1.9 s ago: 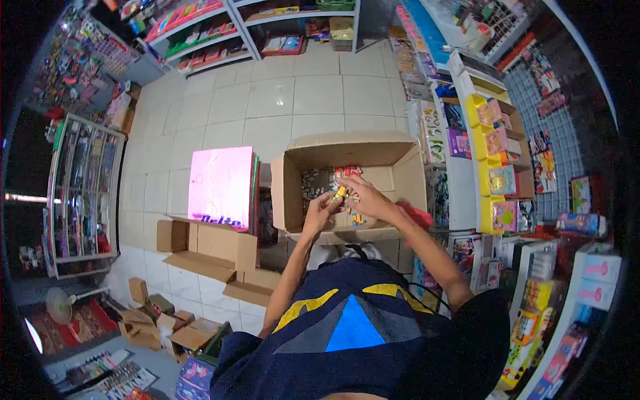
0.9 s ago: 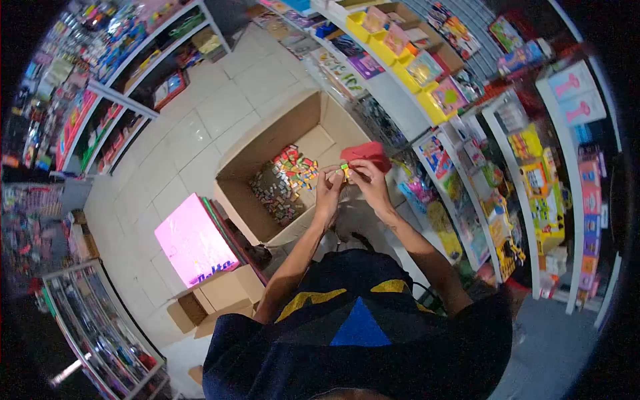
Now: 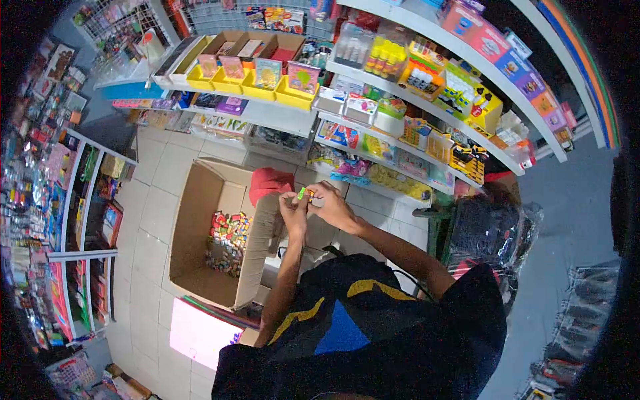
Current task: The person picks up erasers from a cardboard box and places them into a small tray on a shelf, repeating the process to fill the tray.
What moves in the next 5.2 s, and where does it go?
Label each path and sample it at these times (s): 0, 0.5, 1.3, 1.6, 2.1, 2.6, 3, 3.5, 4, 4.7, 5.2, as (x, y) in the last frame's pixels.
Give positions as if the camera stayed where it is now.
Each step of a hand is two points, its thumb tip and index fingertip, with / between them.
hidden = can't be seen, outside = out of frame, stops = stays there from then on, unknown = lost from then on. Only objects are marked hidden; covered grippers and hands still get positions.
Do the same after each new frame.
small yellow-sleeved eraser: (311, 194) (398, 170) (419, 141) (418, 139) (422, 139) hidden hidden hidden hidden hidden hidden
small green eraser with yellow sleeve: (301, 193) (391, 168) (387, 191) (373, 203) (383, 194) (408, 172) (424, 134) (425, 134) (427, 135) hidden hidden
left hand: (305, 194)/(294, 195) (393, 172)/(383, 166) (384, 191)/(379, 189) (370, 205)/(367, 205) (380, 195)/(374, 195) (405, 176)/(400, 174) (372, 194)/(366, 195) (351, 229)/(344, 231) (361, 225)/(353, 226) (354, 246)/(346, 244) (302, 270)/(285, 272)
right hand: (309, 206)/(309, 190) (397, 179)/(396, 168) (417, 146)/(419, 144) (414, 148)/(415, 143) (419, 145)/(420, 136) (410, 179)/(407, 170) (427, 135)/(426, 131) (427, 135)/(427, 131) (429, 132)/(428, 129) (423, 131)/(422, 123) (344, 190)/(338, 185)

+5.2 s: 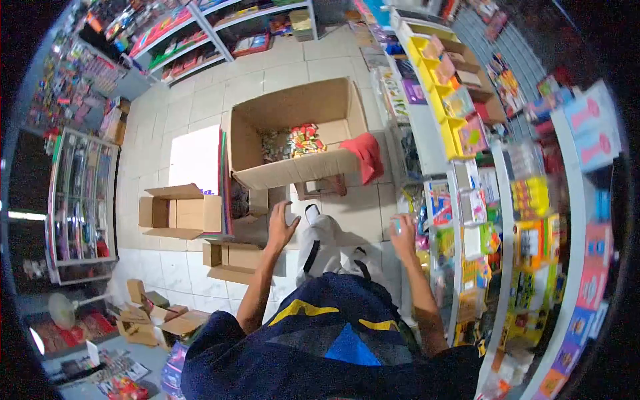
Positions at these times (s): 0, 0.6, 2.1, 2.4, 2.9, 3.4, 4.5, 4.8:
left hand: (298, 219)/(290, 203) (263, 177)/(256, 174) (253, 171)/(256, 173) (254, 173)/(255, 174) (252, 173)/(256, 173) (252, 168)/(256, 167) (253, 174)/(253, 174) (254, 172)/(258, 169)
right hand: (394, 225)/(396, 217) (329, 138)/(333, 136) (293, 157)/(296, 153) (296, 154)/(299, 151) (284, 151)/(289, 152) (308, 152)/(307, 151) (309, 157)/(313, 155) (313, 147)/(317, 150)

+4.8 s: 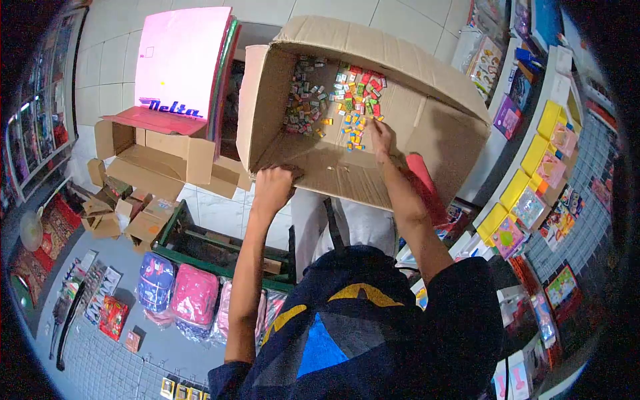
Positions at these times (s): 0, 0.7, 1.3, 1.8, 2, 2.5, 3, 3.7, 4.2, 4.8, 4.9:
small yellow-sleeved eraser: hidden hidden hidden hidden hidden (349, 148) (367, 214) (410, 299) (406, 323) (408, 325) (412, 317)
small orange-yellow eraser: hidden hidden hidden hidden (326, 121) (323, 144) (323, 210) (398, 287) (399, 324) (399, 329) (400, 323)
left hand: (286, 185)/(293, 177) (287, 184)/(284, 186) (289, 185)/(291, 179) (286, 186)/(291, 179) (284, 186)/(284, 183) (313, 177)/(297, 146) (312, 213)/(312, 198) (399, 288)/(405, 279) (402, 325)/(404, 320) (401, 330)/(402, 327) (402, 323)/(404, 320)
right hand: (370, 121)/(372, 124) (343, 133)/(348, 125) (361, 129)/(364, 124) (320, 134)/(328, 129) (316, 137)/(323, 134) (327, 151)/(329, 141) (369, 202)/(349, 192) (402, 303)/(413, 294) (401, 325)/(412, 318) (405, 327)/(410, 322) (408, 319)/(414, 316)

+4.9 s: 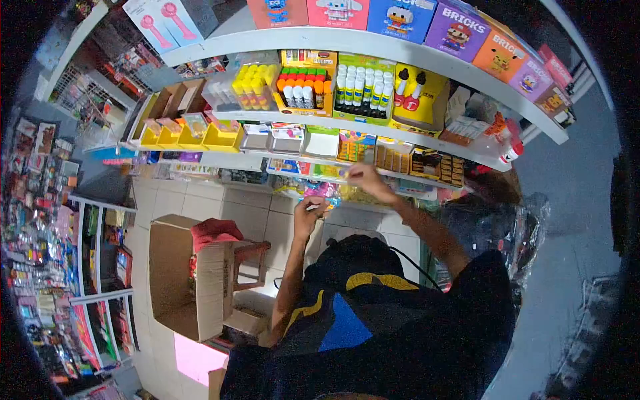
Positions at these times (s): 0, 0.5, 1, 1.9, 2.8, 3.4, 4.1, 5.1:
small yellow-sleeved eraser: (346, 174) (368, 146) (366, 146) hidden hidden hidden hidden hidden
small orange-yellow eraser: (328, 207) (303, 229) (302, 239) (326, 197) (368, 150) (366, 145) hidden hidden
left hand: (325, 204)/(323, 202) (298, 228)/(296, 228) (296, 238)/(295, 239) (323, 200)/(322, 199) (293, 252)/(292, 250) (291, 268)/(287, 268) (220, 302)/(203, 301) (204, 320)/(206, 322)
right hand: (347, 180)/(346, 170) (370, 152)/(368, 146) (364, 145)/(365, 146) (337, 198)/(333, 189) (370, 155)/(372, 147) (367, 150)/(368, 144) (293, 214)/(288, 212) (198, 259)/(198, 253)

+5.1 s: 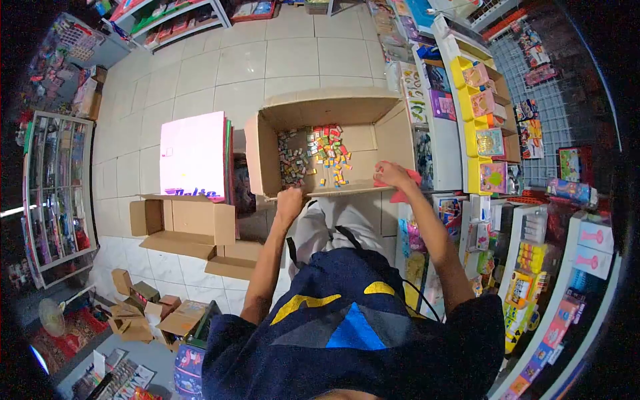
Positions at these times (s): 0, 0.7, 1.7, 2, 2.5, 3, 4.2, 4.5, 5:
small pink eraser with yellow sleeve: hidden hidden hidden hidden hidden (345, 153) (436, 223) (461, 251) (475, 296)
small pink eraser with yellow sleeve: hidden hidden hidden hidden hidden hidden (427, 225) (451, 254) (460, 284)
left hand: (301, 197)/(298, 199) (303, 198)/(310, 191) (301, 199)/(305, 194) (301, 198)/(306, 192) (301, 196)/(307, 189) (303, 200)/(307, 195) (424, 220)/(425, 214) (453, 250)/(454, 246) (462, 283)/(463, 277)
right hand: (376, 175)/(380, 170) (345, 165)/(347, 165) (334, 152)/(339, 153) (343, 155)/(348, 154) (343, 155)/(345, 152) (340, 154)/(344, 150) (435, 229)/(440, 218) (460, 256)/(464, 248) (473, 301)/(474, 297)

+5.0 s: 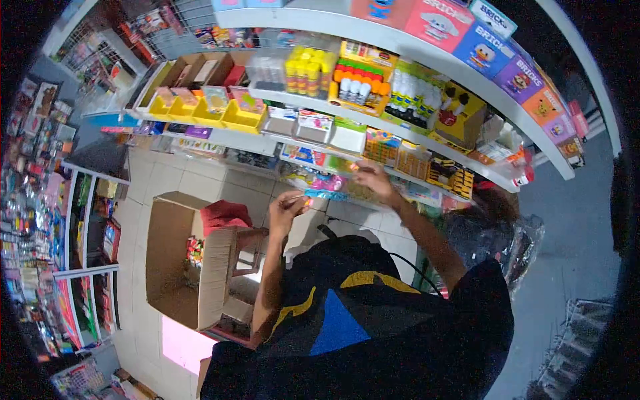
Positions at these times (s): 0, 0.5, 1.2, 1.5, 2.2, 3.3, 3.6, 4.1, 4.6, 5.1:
small pink eraser with yellow sleeve: (354, 167) (391, 153) (395, 155) (396, 153) (394, 156) hidden hidden hidden hidden hidden
small pink eraser with yellow sleeve: (307, 202) (307, 199) (306, 197) (306, 199) (320, 185) (350, 166) (378, 155) (391, 151) stops
left hand: (304, 200)/(302, 194) (301, 197)/(298, 195) (301, 196)/(297, 194) (301, 197)/(298, 195) (317, 185)/(313, 182) (355, 174)/(348, 171) (351, 186)/(342, 175) (317, 205)/(307, 201) (317, 207)/(306, 203) (315, 210)/(307, 207)
right hand: (358, 173)/(357, 167) (387, 158)/(391, 154) (390, 159)/(394, 160) (389, 159)/(395, 156) (390, 158)/(393, 153) (355, 170)/(354, 166) (379, 159)/(377, 155) (389, 156)/(390, 154) stops

